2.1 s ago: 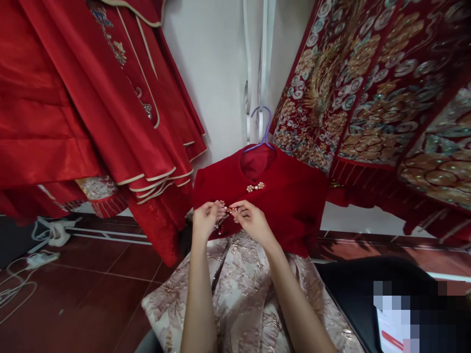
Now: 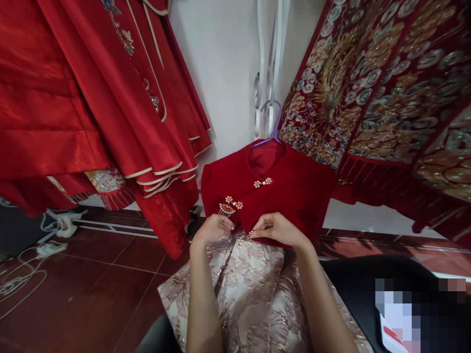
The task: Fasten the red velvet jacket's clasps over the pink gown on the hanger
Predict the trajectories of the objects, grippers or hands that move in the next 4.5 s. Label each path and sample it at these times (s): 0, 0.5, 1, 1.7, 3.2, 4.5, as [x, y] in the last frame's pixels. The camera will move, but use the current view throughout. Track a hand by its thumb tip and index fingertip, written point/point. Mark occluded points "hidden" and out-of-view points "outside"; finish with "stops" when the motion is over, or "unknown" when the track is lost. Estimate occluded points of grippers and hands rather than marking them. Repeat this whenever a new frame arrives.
left hand: [228, 235]/[234, 229] [230, 233]/[232, 227] [234, 226]/[232, 225] [233, 229]/[234, 223] [229, 230]/[228, 222] [241, 229]/[235, 227]
right hand: [252, 236]/[254, 233] [238, 225]/[240, 223] [240, 221]/[243, 222] [240, 222]/[242, 223] [254, 239]/[251, 224] [243, 235]/[241, 229]

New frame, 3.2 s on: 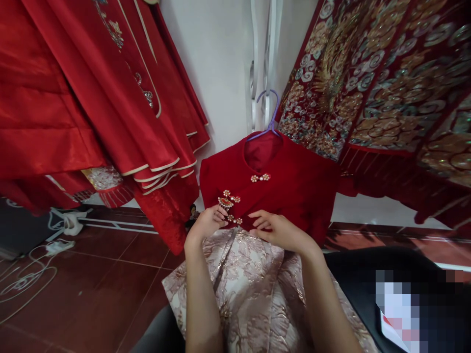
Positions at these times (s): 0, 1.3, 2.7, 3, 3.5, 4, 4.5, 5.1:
red velvet jacket: [265, 191] [265, 193] [266, 192] [265, 193] [269, 193] [271, 190] [269, 198] [263, 162]
left hand: [228, 225]/[227, 218] [240, 224]/[234, 222] [234, 197]/[232, 200] [232, 193]/[221, 194] [263, 181]/[262, 178] [266, 182]/[270, 184] [226, 169]/[235, 146] [210, 155]/[208, 158]
right hand: [252, 234]/[249, 219] [242, 230]/[240, 224] [244, 235]/[251, 233] [247, 235]/[254, 235] [258, 235]/[263, 240] [272, 209]/[273, 206] [276, 176]/[292, 142] [321, 134]/[316, 128]

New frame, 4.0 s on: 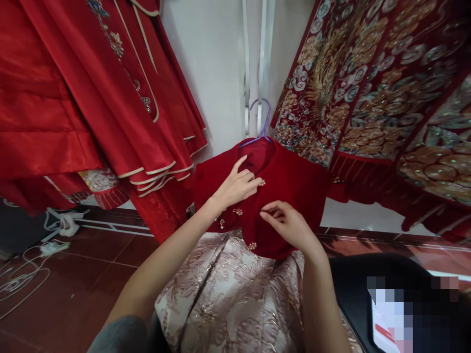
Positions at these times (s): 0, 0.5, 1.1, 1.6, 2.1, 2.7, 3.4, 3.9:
red velvet jacket: [265, 194] [261, 203] [257, 166] [250, 164] [200, 193] [180, 185] [223, 272] [225, 266]
pink brocade gown: [239, 292] [239, 292] [239, 292] [239, 292] [246, 273] [250, 277] [250, 277] [290, 279]
left hand: [258, 186]/[262, 188] [219, 173]/[228, 151] [205, 159]/[203, 161] [203, 159]/[199, 162] [219, 161]/[219, 161] [144, 149]/[147, 151] [240, 233]/[254, 226] [219, 165]/[218, 167]
right hand: [263, 213]/[264, 211] [268, 181]/[283, 148] [312, 140]/[308, 135] [298, 119]/[302, 118] [292, 144]/[293, 143] [264, 141]/[264, 150] [268, 141]/[271, 144] [309, 162]/[310, 156]

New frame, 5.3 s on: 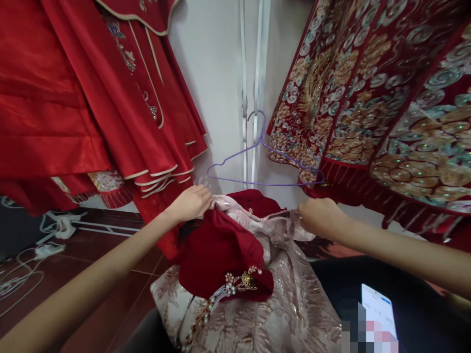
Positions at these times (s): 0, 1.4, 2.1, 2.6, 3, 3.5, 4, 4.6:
left hand: [211, 203]/[208, 205] [264, 201]/[260, 204] [265, 201]/[261, 204] [264, 198]/[261, 203] [201, 176]/[202, 180] [204, 178]/[204, 183] [208, 167]/[208, 172] [222, 162]/[214, 160]
right hand: [305, 217]/[302, 221] [338, 192]/[334, 194] [336, 187]/[334, 185] [283, 161]/[280, 159] [292, 156]/[292, 157] [291, 158]/[290, 158] [290, 157]/[289, 158] [288, 160]/[286, 160]

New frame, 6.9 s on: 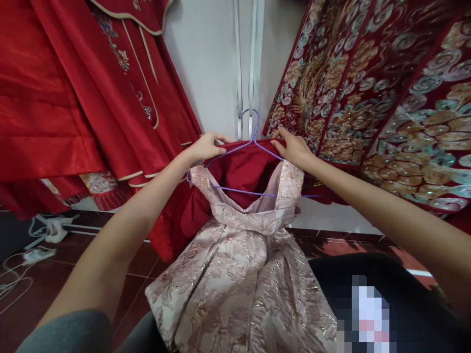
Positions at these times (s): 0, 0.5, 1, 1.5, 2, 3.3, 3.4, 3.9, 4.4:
red velvet jacket: [243, 172] [248, 173] [250, 174] [251, 193] [252, 178] [247, 199] stops
left hand: [225, 153]/[232, 148] [200, 162]/[201, 156] [200, 182]/[200, 177] [242, 184]/[241, 176] [220, 177]/[215, 175] [245, 189]/[244, 182] [247, 190]/[248, 181] [245, 192]/[243, 188] [248, 193]/[248, 189]
right hand: [272, 142]/[273, 139] [288, 162]/[304, 152] [328, 193]/[330, 185] [245, 214]/[243, 207] [280, 224]/[290, 235] [252, 192]/[252, 188] [251, 192]/[251, 188] [255, 191]/[254, 188] [254, 189]/[253, 186]

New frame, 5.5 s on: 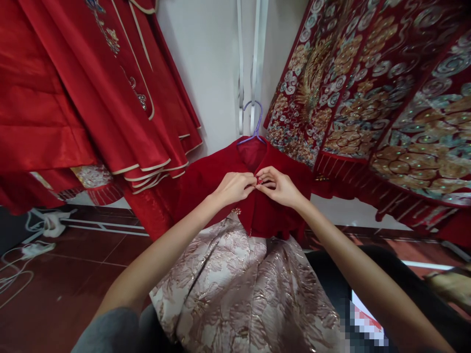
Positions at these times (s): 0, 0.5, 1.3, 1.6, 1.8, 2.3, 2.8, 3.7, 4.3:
left hand: [254, 186]/[254, 191] [243, 213]/[243, 200] [261, 221]/[266, 210] [261, 245]/[267, 241] [238, 221]/[239, 220] [232, 211]/[229, 204] [232, 208]/[231, 204] [240, 232]/[234, 227] [237, 234]/[236, 232]
right hand: [257, 188]/[259, 178] [252, 211]/[262, 192] [260, 199]/[261, 191] [239, 211]/[233, 199] [239, 211]/[234, 201] [239, 207]/[233, 203] [236, 203]/[232, 200] [247, 232]/[248, 230] [242, 230]/[237, 226]

